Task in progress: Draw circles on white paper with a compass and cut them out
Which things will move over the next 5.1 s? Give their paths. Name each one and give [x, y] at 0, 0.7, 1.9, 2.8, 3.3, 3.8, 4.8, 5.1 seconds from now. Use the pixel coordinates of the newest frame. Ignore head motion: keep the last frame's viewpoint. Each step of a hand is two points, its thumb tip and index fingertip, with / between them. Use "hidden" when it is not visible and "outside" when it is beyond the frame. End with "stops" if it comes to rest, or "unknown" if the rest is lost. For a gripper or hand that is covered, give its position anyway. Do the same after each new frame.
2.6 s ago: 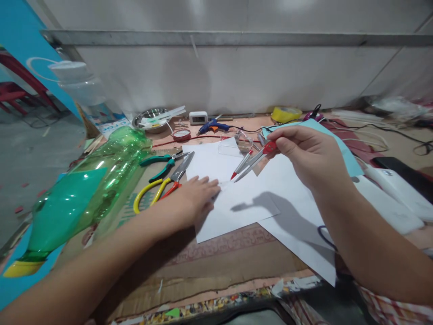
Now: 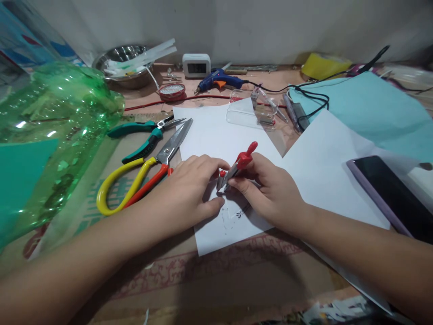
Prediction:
red and silver drawing compass: [235, 168] [234, 169] [233, 168] [232, 169] [238, 166] [241, 171] [241, 185] [232, 180]
clear plastic set square: [231, 213] [232, 212] [233, 214] [233, 214] [233, 214] [233, 214] [234, 206] [214, 201]
left hand: [219, 197]/[226, 178] [220, 197]/[225, 180] [225, 189]/[219, 189] [227, 191]/[225, 180] [240, 167]/[244, 150] [247, 175]/[251, 164] [227, 260]/[237, 250] [203, 239]/[212, 229]
right hand: [232, 178]/[233, 176] [231, 180]/[231, 178] [231, 180]/[233, 179] [232, 181]/[231, 178] [233, 181]/[233, 180] [252, 174]/[249, 144] [270, 157]/[250, 164] [266, 158]/[249, 164]

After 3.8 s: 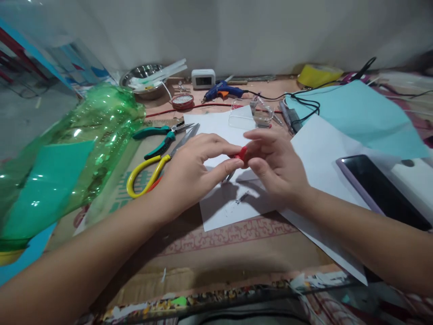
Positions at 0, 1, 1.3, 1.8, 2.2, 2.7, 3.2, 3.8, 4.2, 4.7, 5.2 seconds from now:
red and silver drawing compass: [237, 161] [237, 171] [230, 169] [229, 167] [243, 157] [247, 165] [247, 161] [247, 175] [244, 174] [267, 155] [262, 160]
clear plastic set square: [232, 198] [234, 195] [217, 190] [183, 181] [154, 172] hidden hidden hidden hidden hidden hidden
left hand: [241, 164]/[244, 156] [227, 234]/[236, 229] [208, 219]/[216, 213] [207, 218]/[217, 212] [164, 173]/[154, 168] [205, 178]/[210, 158] [205, 178]/[208, 161] [206, 180]/[207, 161] [205, 178]/[207, 161] [204, 178]/[207, 163] [202, 178]/[211, 172]
right hand: [245, 163]/[242, 141] [257, 150]/[243, 156] [256, 151]/[243, 157] [250, 151]/[239, 156] [274, 137]/[257, 144] [274, 140]/[256, 150] [275, 139]/[257, 147] [260, 167]/[261, 172] [250, 157]/[257, 165] [297, 136]/[283, 139] [285, 152]/[278, 150]

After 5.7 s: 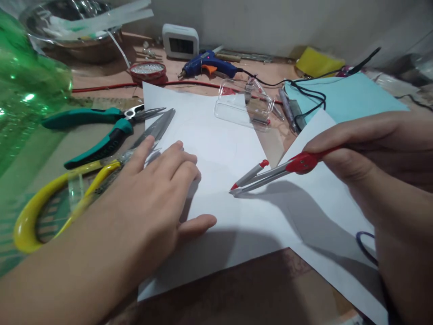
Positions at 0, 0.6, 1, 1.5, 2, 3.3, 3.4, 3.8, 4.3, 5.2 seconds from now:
red and silver drawing compass: [277, 172] [329, 158] [304, 192] [248, 214] [245, 193] [226, 204] [223, 199] [233, 185] [249, 209] [312, 191]
white paper sheet: [213, 181] [213, 176] [238, 175] stops
left hand: [215, 217]/[197, 188] [164, 248]/[197, 173] [218, 218]/[214, 161] [191, 181]/[194, 154] [191, 179]/[192, 153] [192, 180]/[192, 154] [192, 181]/[192, 155] [191, 181]/[194, 155] [191, 179]/[193, 155] [199, 133]/[168, 107]

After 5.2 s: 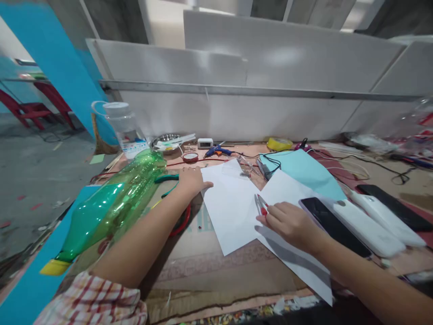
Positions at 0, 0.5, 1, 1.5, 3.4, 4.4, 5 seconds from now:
white paper sheet: [231, 202] [231, 202] [231, 202] [232, 201] [419, 197] hidden hidden
green plastic bottle with yellow cap: [114, 203] [114, 203] [114, 203] [114, 203] [125, 182] [135, 166] [129, 169]
left hand: [213, 183]/[198, 171] [208, 170]/[207, 162] [203, 166]/[198, 161] [197, 186]/[192, 175] [137, 175]/[126, 155] [142, 178]/[143, 150] [195, 189]/[197, 187]
right hand: [261, 217]/[271, 224] [261, 220]/[266, 223] [260, 215]/[263, 214] [238, 277]/[223, 222] [354, 195]/[347, 179] [259, 200]/[249, 192] [267, 200]/[260, 190]

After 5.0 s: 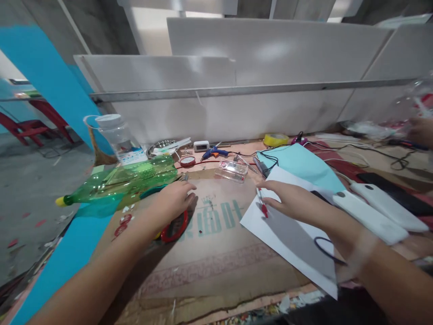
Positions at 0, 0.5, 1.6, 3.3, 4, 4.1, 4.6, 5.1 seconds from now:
red and silver drawing compass: [261, 202] [261, 202] [261, 202] hidden [257, 186] [253, 191] [251, 171] [229, 200]
white paper sheet: [291, 226] [291, 226] [307, 226] [245, 233] [242, 234] [240, 238] stops
clear plastic set square: hidden hidden hidden hidden [181, 204] [197, 218] [220, 220] [222, 222]
black phone in purple case: [323, 201] [323, 201] [319, 207] [332, 218] stops
left hand: [192, 194]/[195, 192] [256, 225]/[247, 212] [278, 214]/[272, 192] [172, 209]/[163, 207] [184, 195]/[179, 206] [195, 199]/[193, 206] [215, 207]/[212, 206] [222, 211]/[225, 212]
right hand: [265, 198]/[257, 189] [258, 202]/[257, 185] [307, 207]/[304, 190] unknown

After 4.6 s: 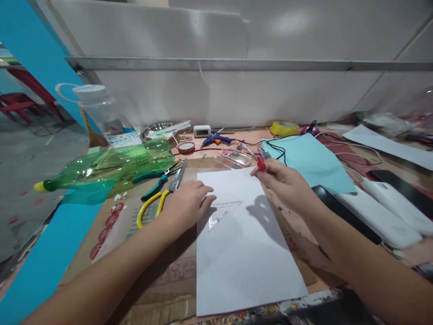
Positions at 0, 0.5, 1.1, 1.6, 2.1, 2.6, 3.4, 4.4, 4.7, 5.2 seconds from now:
red and silver drawing compass: [260, 162] [234, 194] [233, 194] [247, 179] [240, 184] [234, 182] [237, 179] [238, 186] stops
clear plastic set square: [222, 214] [225, 217] [225, 217] [227, 210] [231, 218] [230, 213] [227, 219] stops
left hand: [217, 200]/[214, 198] [225, 205]/[228, 207] [225, 207]/[225, 204] [220, 212]/[218, 213] [221, 238]/[234, 228] [223, 229]/[231, 226] [218, 213]/[217, 194] [223, 209]/[230, 200] stops
right hand: [259, 171]/[254, 175] [230, 197]/[227, 191] [230, 203]/[229, 200] [245, 183]/[244, 185] [240, 186]/[237, 190] [234, 183]/[231, 187] [238, 181]/[235, 186] [240, 188]/[236, 192] [239, 189]/[239, 196] [239, 188]/[239, 196]

